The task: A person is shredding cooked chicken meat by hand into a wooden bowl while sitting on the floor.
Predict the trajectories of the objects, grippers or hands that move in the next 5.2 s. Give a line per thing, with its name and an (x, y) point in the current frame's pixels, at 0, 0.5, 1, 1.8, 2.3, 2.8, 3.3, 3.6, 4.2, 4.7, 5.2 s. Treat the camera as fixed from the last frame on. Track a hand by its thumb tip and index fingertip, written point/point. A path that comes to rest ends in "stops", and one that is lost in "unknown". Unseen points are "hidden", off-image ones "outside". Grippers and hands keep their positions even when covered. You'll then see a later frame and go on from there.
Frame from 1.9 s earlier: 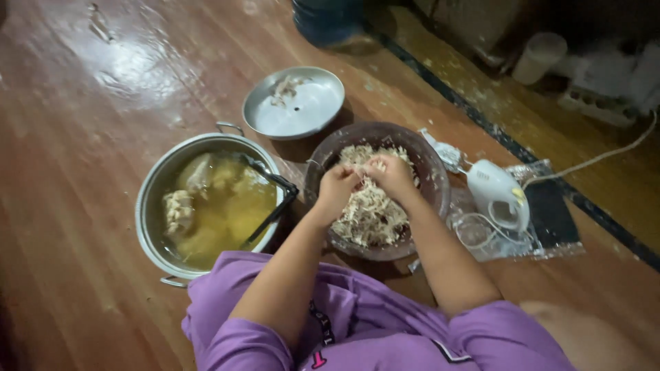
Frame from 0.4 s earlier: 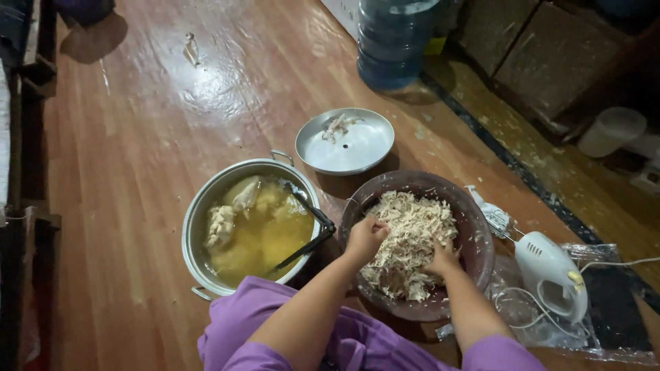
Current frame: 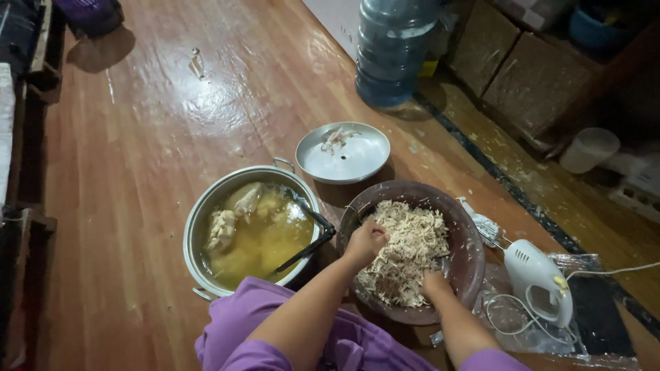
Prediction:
small dark chicken scrap: hidden hidden hidden hidden hidden hidden hidden hidden (407, 230) (400, 233) (392, 192)
left hand: (385, 238)/(382, 234) (391, 244)/(389, 240) (389, 239)/(391, 239) (401, 240)/(395, 238) (394, 239)/(396, 244) (399, 230)/(395, 226) (403, 230)/(394, 223) (397, 229)/(393, 222) (399, 234)/(397, 225) (398, 240)/(401, 243) (394, 236)/(394, 239)
right hand: (421, 291)/(425, 281) (415, 293)/(419, 280) (403, 242)/(415, 230) (402, 245)/(423, 226) (412, 237)/(414, 239) (417, 228)/(417, 232) (419, 229)/(421, 226) (426, 229)/(427, 231) (415, 236)/(416, 230) (407, 238)/(410, 229) (390, 196)/(395, 194)

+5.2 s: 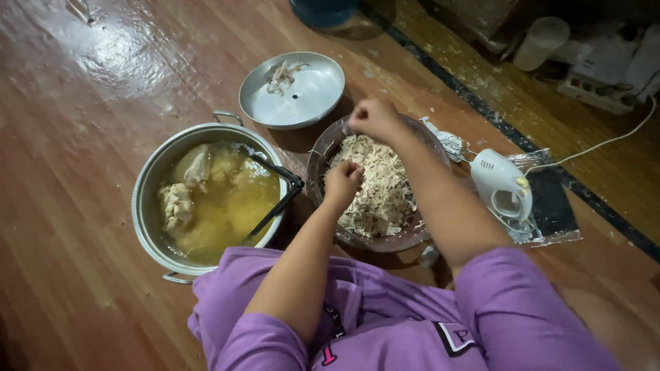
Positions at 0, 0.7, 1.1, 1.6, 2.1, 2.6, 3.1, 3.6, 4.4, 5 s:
shredded cooked chicken: (374, 185) (373, 176) (376, 176) (372, 174) (377, 188) (385, 184) (380, 173) (376, 177) (377, 174) (371, 176)
left hand: (360, 171)/(360, 174) (343, 178)/(344, 174) (342, 177)/(347, 172) (351, 181)/(349, 176) (356, 171)/(353, 174) (359, 173)/(343, 158) (349, 178)/(348, 164) (352, 177)/(345, 164) (341, 174)/(343, 159) (339, 172)/(335, 166)
right hand: (349, 129)/(353, 126) (367, 190)/(374, 175) (401, 160)/(415, 154) (385, 189)/(385, 188) (363, 170)/(364, 166) (366, 174)/(369, 171) (365, 219)/(368, 191) (386, 164)/(400, 157) (378, 186)/(375, 176) (394, 176)/(395, 172)

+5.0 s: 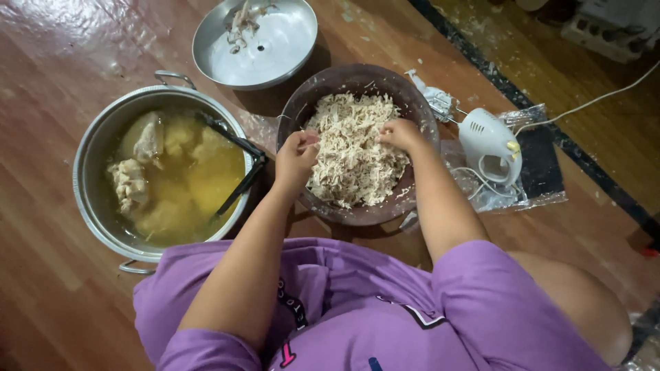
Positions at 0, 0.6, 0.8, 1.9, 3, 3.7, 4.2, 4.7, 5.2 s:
left hand: (315, 146)/(311, 139) (326, 152)/(323, 138) (331, 147)/(324, 141) (317, 135)/(320, 135) (316, 150)/(313, 137) stops
right hand: (379, 145)/(382, 140) (352, 142)/(341, 128) (336, 137)/(339, 130) (330, 135)/(328, 129) (329, 195)/(318, 186) (328, 175)/(326, 182) (358, 167)/(362, 162) (368, 121)/(364, 118) (371, 115)/(371, 114)

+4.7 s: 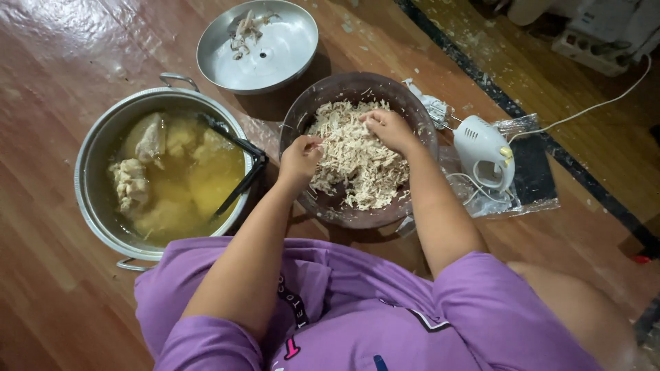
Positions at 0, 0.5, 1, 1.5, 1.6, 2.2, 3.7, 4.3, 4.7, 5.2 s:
left hand: (320, 150)/(319, 143) (318, 150)/(316, 142) (321, 149)/(320, 141) (317, 152)/(315, 144) (316, 152)/(314, 145) (316, 143)/(311, 138) (307, 150)/(310, 134) stops
right hand: (367, 122)/(363, 119) (369, 117)/(369, 116) (348, 130)/(348, 124) (340, 134)/(340, 125) (338, 132)/(338, 118) (327, 141)/(327, 134) (321, 150)/(317, 149) (366, 138)/(377, 133) (387, 133)/(396, 139) (371, 139)/(372, 127)

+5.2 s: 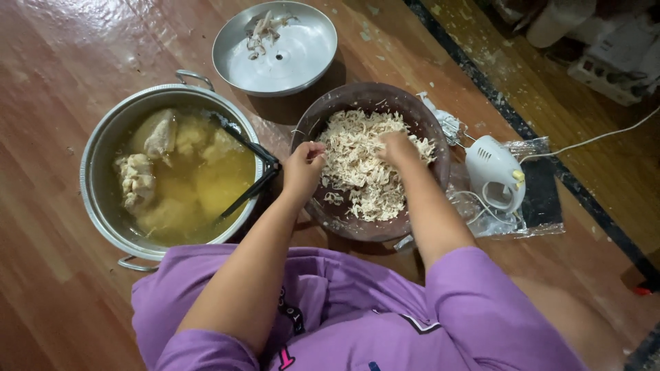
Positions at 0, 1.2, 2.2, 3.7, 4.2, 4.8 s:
shredded cooked chicken: (371, 163) (396, 202) (395, 174) stops
left hand: (322, 158)/(322, 150) (382, 149)/(384, 135) (371, 138)/(372, 127) (374, 145)/(374, 134) (378, 143)/(371, 136) (383, 140)/(374, 131)
right hand: (383, 151)/(384, 140) (400, 154)/(399, 137) (394, 135)/(394, 130) (405, 141)/(402, 130) (398, 140)/(396, 128) (400, 141)/(402, 130)

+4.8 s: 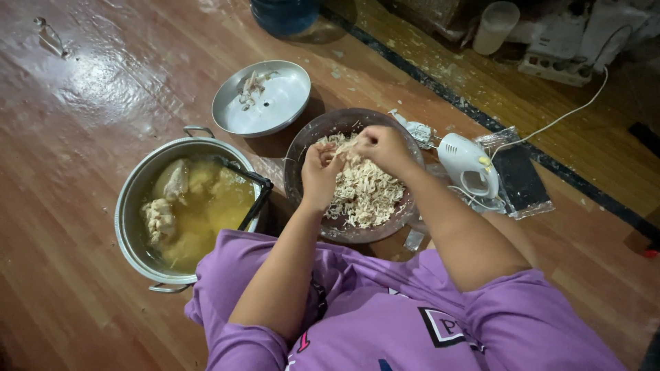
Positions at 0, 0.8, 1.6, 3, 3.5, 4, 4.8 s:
shredded cooked chicken: (360, 180) (361, 179) (361, 181) (355, 174) (350, 176) (340, 172) (339, 174)
left hand: (341, 153)/(333, 147) (339, 152)/(326, 143) (346, 158)/(330, 141) (328, 172)/(328, 163) (320, 170)/(318, 169) (308, 183)/(309, 180) (324, 174)/(319, 172)
right hand: (356, 152)/(358, 143) (364, 145)/(364, 143) (356, 156)/(355, 153) (352, 163)/(351, 155) (343, 168)/(340, 150) (336, 162)/(339, 157) (334, 167)/(338, 164)

